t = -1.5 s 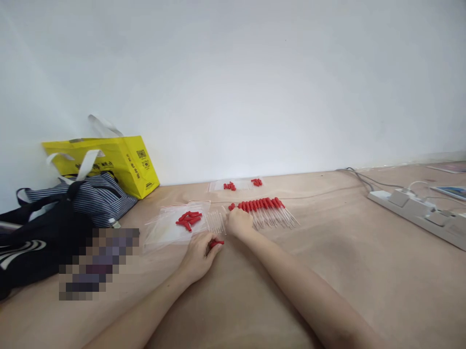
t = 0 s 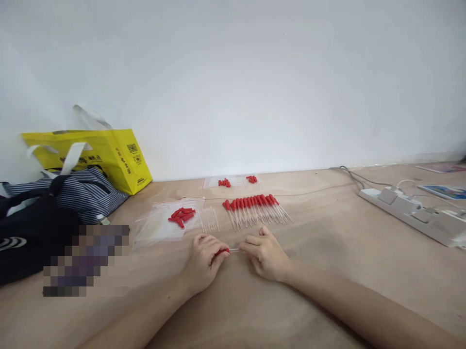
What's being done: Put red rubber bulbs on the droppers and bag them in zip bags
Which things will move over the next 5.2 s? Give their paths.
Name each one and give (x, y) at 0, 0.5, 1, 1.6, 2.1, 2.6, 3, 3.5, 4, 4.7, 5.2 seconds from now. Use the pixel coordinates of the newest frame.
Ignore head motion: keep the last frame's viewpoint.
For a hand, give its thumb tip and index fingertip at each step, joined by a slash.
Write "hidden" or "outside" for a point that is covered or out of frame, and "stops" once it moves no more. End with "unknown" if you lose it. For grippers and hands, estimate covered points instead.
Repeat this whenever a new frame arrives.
red rubber bulb: (225, 250) (226, 251) (223, 216) hidden hidden hidden hidden hidden hidden hidden hidden
clear glass dropper tube: (237, 250) (236, 252) (231, 223) hidden hidden hidden hidden hidden hidden hidden hidden
clear zip bag: (170, 222) (170, 222) (170, 222) (170, 221) (168, 228) (168, 240) (168, 245) stops
red rubber bulb: hidden hidden hidden hidden hidden hidden hidden (200, 228) (226, 242) (226, 246) (226, 249)
clear glass dropper tube: hidden hidden hidden hidden hidden (233, 229) (244, 235) (244, 240) (242, 239) (237, 245) (236, 248)
left hand: (227, 252)/(228, 255) (228, 252)/(229, 257) (190, 222)/(190, 216) (188, 208)/(192, 207) (204, 215)/(206, 218) (200, 215)/(203, 213) (210, 230)/(206, 226) (206, 223)/(207, 224) (229, 244)/(231, 242) (229, 246)/(230, 250) (230, 247)/(232, 252)
right hand: (253, 253)/(239, 254) (242, 252)/(236, 255) (235, 229)/(231, 225) (224, 220)/(224, 221) (222, 223)/(226, 225) (237, 235)/(239, 238) (252, 240)/(254, 240) (251, 241)/(254, 241) (250, 240)/(242, 243) (252, 245)/(242, 248) (242, 246)/(236, 251)

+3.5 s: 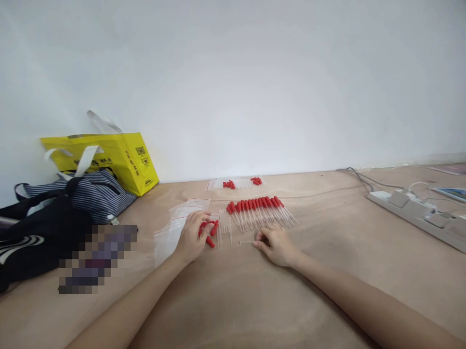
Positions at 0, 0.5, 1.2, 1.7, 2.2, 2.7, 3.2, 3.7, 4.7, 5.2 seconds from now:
red rubber bulb: (206, 229) (232, 243) (231, 248) (232, 251) (227, 227) (232, 212) hidden hidden hidden hidden
clear glass dropper tube: (249, 242) (248, 241) (243, 247) (242, 250) (243, 233) (236, 221) hidden hidden hidden hidden
red rubber bulb: hidden hidden hidden hidden hidden hidden hidden (205, 227) (227, 236) (235, 240)
clear glass dropper tube: hidden hidden hidden hidden hidden hidden hidden hidden (245, 237) (241, 253)
left hand: (211, 225)/(213, 225) (235, 246)/(237, 244) (234, 248)/(235, 252) (235, 249)/(237, 254) (222, 233)/(221, 225) (209, 229)/(210, 227) (208, 228)/(208, 228) (209, 226)/(210, 228) (226, 239)/(231, 237) (230, 241)/(236, 238)
right hand: (256, 243)/(259, 243) (256, 242)/(247, 245) (258, 247)/(248, 250) (248, 248)/(242, 253) (250, 238)/(246, 238) (241, 218)/(240, 218) (228, 232)/(234, 234) (230, 232)/(232, 237) (257, 245)/(244, 239) (249, 254)/(244, 256)

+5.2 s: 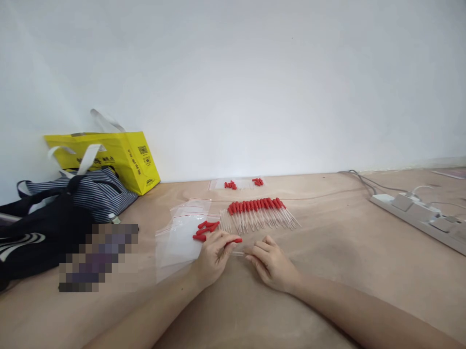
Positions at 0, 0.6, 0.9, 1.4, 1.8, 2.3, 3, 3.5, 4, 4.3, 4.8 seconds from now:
red rubber bulb: (237, 240) (230, 235) (226, 239) (231, 246) (229, 242) (231, 210) hidden hidden hidden hidden hidden
clear glass dropper tube: (242, 254) (245, 237) (241, 242) (244, 245) (242, 242) (236, 220) hidden hidden hidden hidden hidden
red rubber bulb: hidden hidden hidden hidden hidden hidden hidden (213, 231) (233, 241) (229, 241) (232, 248)
clear glass dropper tube: hidden hidden hidden hidden hidden hidden hidden (246, 220) (249, 242) (243, 244) (243, 248)
left hand: (232, 241)/(238, 239) (229, 238)/(235, 234) (230, 239)/(233, 237) (235, 246)/(237, 249) (235, 243)/(237, 243) (211, 246)/(213, 239) (213, 241)/(214, 243) (214, 233)/(219, 230) (233, 243)/(237, 242) (234, 242)/(235, 243) (236, 249)/(237, 253)
right hand: (251, 255)/(246, 257) (255, 241)/(250, 243) (251, 245)/(247, 251) (254, 245)/(248, 248) (249, 244)/(244, 246) (239, 220)/(238, 216) (227, 219)/(230, 219) (252, 224)/(249, 227) (261, 250)/(245, 241) (253, 251)/(242, 247) (257, 251)/(244, 250)

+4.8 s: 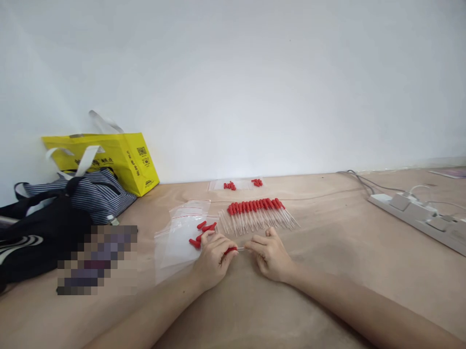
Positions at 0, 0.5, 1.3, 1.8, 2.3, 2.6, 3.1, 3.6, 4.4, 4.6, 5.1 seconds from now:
red rubber bulb: (232, 249) (229, 245) (224, 212) stops
clear glass dropper tube: (243, 249) (242, 246) (229, 222) hidden hidden hidden (234, 225) stops
red rubber bulb: hidden hidden hidden (209, 230) (208, 228) (207, 228) (212, 225) (232, 236) (230, 234) (231, 238) (234, 243)
left hand: (236, 250)/(236, 255) (234, 246)/(234, 250) (206, 239)/(204, 239) (215, 231)/(212, 231) (212, 229)/(210, 230) (211, 229)/(210, 230) (212, 227)/(216, 222) (233, 238)/(234, 238) (232, 235)/(235, 237) (233, 239)/(236, 242) (237, 244)/(237, 250)
right hand: (257, 252)/(244, 251) (248, 249)/(244, 251) (230, 221)/(227, 219) (224, 222)/(229, 221) (225, 221)/(230, 221) (224, 221)/(228, 222) (258, 239)/(261, 243) (259, 240)/(261, 241) (247, 239)/(245, 245) (249, 239)/(246, 243) (246, 243)/(242, 247)

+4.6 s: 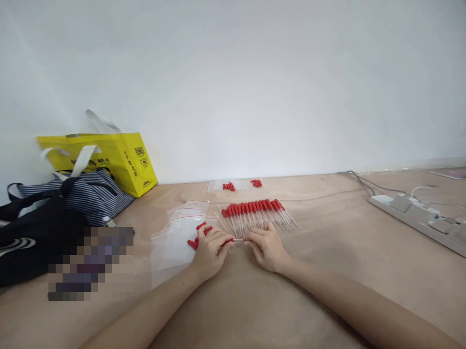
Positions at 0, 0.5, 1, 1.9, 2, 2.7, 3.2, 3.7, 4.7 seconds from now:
red rubber bulb: (229, 240) (232, 247) (226, 237) (222, 213) stops
clear glass dropper tube: (240, 241) (242, 247) (239, 239) (227, 224) hidden hidden hidden hidden hidden
clear glass dropper tube: hidden hidden hidden hidden hidden hidden (230, 227) (237, 234) (242, 237)
left hand: (232, 241)/(234, 244) (235, 247)/(236, 252) (227, 237)/(230, 233) (204, 238)/(207, 236) (202, 236)/(205, 235) (201, 237)/(205, 236) (203, 221)/(206, 220) (209, 210)/(212, 215) (214, 236)/(212, 233)
right hand: (248, 241)/(244, 245) (245, 245)/(241, 249) (247, 242)/(243, 245) (228, 222)/(227, 223) (223, 222)/(224, 223) (222, 222)/(224, 221) (234, 233)/(233, 236) (237, 238)/(240, 242) (252, 240)/(244, 241)

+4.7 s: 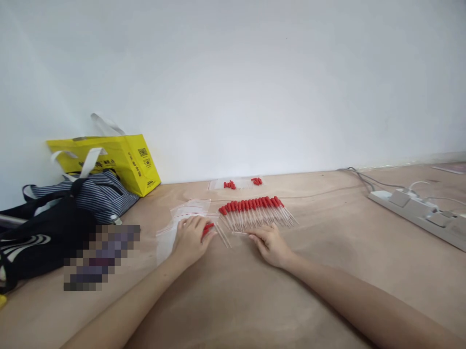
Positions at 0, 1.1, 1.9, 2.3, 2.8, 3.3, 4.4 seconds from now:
red rubber bulb: (207, 229) (229, 237) (233, 244) (225, 236) (259, 200) stops
clear glass dropper tube: (242, 233) (242, 238) (242, 245) (239, 238) (265, 209) hidden hidden
red rubber bulb: (195, 240) (195, 240) (195, 240) (195, 240) (195, 240) (198, 236) (228, 233)
clear glass dropper tube: hidden hidden hidden hidden (224, 236) (223, 233) (242, 236)
left hand: (216, 232)/(213, 229) (231, 236)/(233, 239) (235, 244)/(237, 249) (226, 236)/(228, 232) (200, 246)/(199, 237) (202, 239)/(202, 240) (229, 238)/(220, 239)
right hand: (252, 235)/(244, 236) (252, 242)/(245, 246) (249, 247)/(243, 250) (250, 241)/(243, 241) (268, 211)/(267, 209) (226, 235)/(231, 234) (252, 242)/(248, 244)

